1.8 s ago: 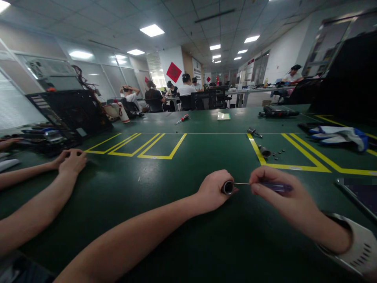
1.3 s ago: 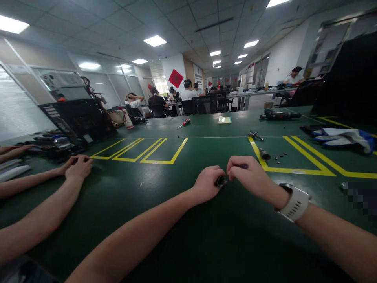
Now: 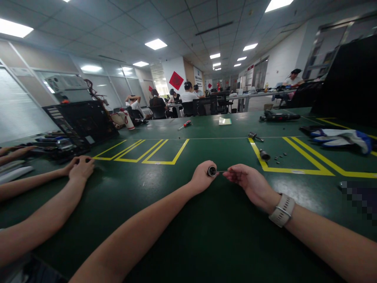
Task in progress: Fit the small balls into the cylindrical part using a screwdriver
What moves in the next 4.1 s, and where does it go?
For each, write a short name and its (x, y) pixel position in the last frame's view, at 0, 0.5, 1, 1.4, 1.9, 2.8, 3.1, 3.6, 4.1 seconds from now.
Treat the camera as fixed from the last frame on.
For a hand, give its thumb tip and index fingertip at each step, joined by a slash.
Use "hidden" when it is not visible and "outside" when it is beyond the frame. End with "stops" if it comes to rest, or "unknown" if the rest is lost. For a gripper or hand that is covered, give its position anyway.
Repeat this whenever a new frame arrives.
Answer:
right hand: (232, 168)/(230, 170) (225, 174)/(224, 178) (232, 169)/(229, 171) (229, 169)/(226, 172) (230, 169)/(228, 171) (231, 169)/(229, 171) (228, 170)/(226, 174) (231, 170)/(229, 171) (229, 171)/(227, 175)

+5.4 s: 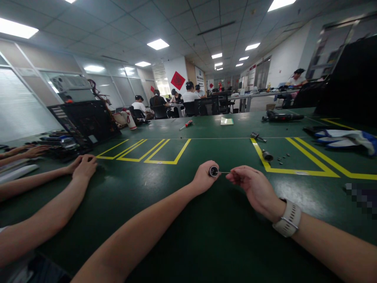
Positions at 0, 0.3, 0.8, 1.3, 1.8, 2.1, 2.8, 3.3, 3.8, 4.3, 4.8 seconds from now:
left hand: (220, 174)/(217, 174) (220, 174)/(217, 174) (220, 173)/(217, 174) (220, 174)/(218, 175) (221, 174)/(218, 175) (219, 175)/(218, 176) (218, 176)/(219, 177) (219, 176)/(219, 177) (217, 177)/(218, 177) (216, 176)/(217, 176) (213, 175)/(215, 176)

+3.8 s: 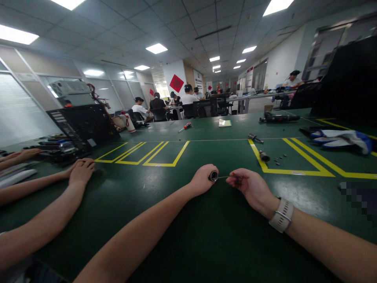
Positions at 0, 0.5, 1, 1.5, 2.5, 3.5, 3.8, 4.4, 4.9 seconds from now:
left hand: (215, 179)/(216, 179) (214, 178)/(215, 178) (211, 177)/(213, 178) (214, 175)/(212, 171) (220, 181)/(221, 178) (216, 179)/(219, 177) (220, 178)/(219, 175) stops
right hand: (233, 172)/(232, 174) (234, 172)/(233, 174) (235, 172)/(234, 175) (232, 174)/(232, 177) (229, 176)/(227, 182) (233, 172)/(231, 174) stops

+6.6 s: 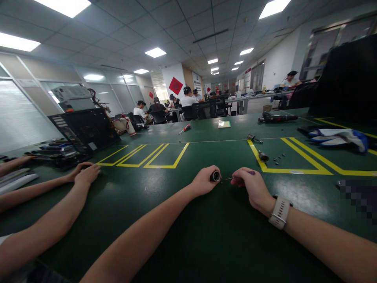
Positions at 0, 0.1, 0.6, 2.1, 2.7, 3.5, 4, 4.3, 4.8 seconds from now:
dark metal cylindrical part: (216, 176) (215, 177) (215, 177) (217, 178) (215, 175) (214, 173) (204, 166) (205, 169) (215, 177)
purple-handled screwdriver: (241, 176) (241, 176) (242, 175) (237, 176) (238, 173) (236, 174) (239, 169) (236, 172) (228, 178)
left hand: (219, 181)/(220, 178) (218, 181)/(221, 178) (220, 182)/(221, 177) (215, 184)/(220, 178) (213, 180)/(219, 175) (210, 177)/(216, 173) (204, 170)/(207, 164) (202, 175)/(209, 169) (214, 180)/(220, 174)
right hand: (234, 174)/(233, 177) (235, 173)/(235, 176) (237, 172)/(237, 175) (231, 173)/(230, 178) (233, 170)/(232, 173) (236, 169)/(235, 172) (233, 167)/(232, 166) (229, 172)/(227, 170) (224, 182)/(220, 177)

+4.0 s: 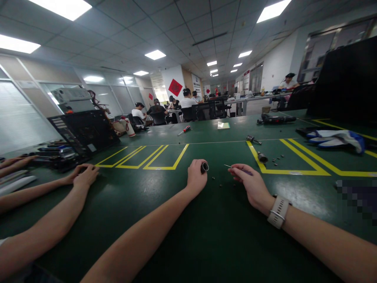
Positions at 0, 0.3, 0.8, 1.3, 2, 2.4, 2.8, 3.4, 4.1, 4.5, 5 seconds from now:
dark metal cylindrical part: (204, 167) (205, 170) (215, 178) (224, 210) (223, 227) (219, 212) (242, 218) (238, 216) (238, 214) (237, 217) (237, 221)
purple-handled screwdriver: (239, 170) (235, 173) (228, 179) (236, 217) (282, 221) (276, 217) (281, 220) (286, 222) (305, 248) (291, 275) outside
small steel ball: (213, 178) (213, 178) hidden hidden hidden (241, 226) hidden hidden hidden hidden hidden
left hand: (203, 171)/(207, 165) (202, 176)/(209, 170) (214, 181)/(220, 175) (225, 218)/(233, 206) (226, 244)/(231, 223) (224, 224)/(224, 205) (249, 231)/(248, 213) (246, 231)/(244, 211) (243, 227)/(242, 203) (241, 224)/(242, 207) (240, 222)/(244, 214)
right hand: (233, 168)/(232, 167) (229, 173)/(227, 171) (224, 183)/(220, 178) (237, 224)/(223, 215) (276, 222)/(265, 221) (271, 213)/(265, 219) (271, 222)/(266, 229) (276, 222)/(276, 235) (298, 263)/(279, 248) (282, 281)/(257, 257) outside/(254, 266)

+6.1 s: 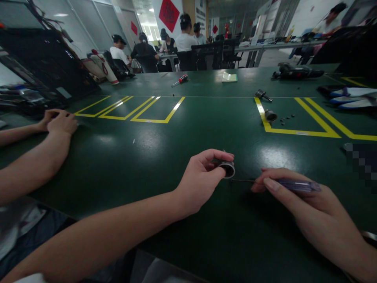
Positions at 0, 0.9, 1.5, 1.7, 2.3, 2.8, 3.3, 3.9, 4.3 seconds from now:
dark metal cylindrical part: (225, 168) (229, 169) (227, 172) (216, 155) (217, 157) (222, 160) stops
purple-handled screwdriver: (278, 184) (282, 224) (282, 230) (273, 194) (260, 192) (292, 223) (268, 189) (289, 206) (282, 188)
small steel ball: (231, 181) (233, 169) (222, 175) (217, 178) (219, 179) (225, 173) (220, 180) (239, 202) (241, 205)
left hand: (230, 170)/(235, 161) (235, 175)/(237, 159) (231, 171)/(235, 161) (223, 157)/(224, 146) (223, 158)/(224, 146) (227, 163)/(226, 150) stops
right hand: (265, 183)/(256, 184) (267, 217)/(253, 209) (269, 221)/(253, 215) (261, 199)/(250, 193) (251, 197)/(243, 194) (270, 221)/(256, 210) (258, 192)/(249, 192) (267, 201)/(270, 215) (268, 184)/(272, 205)

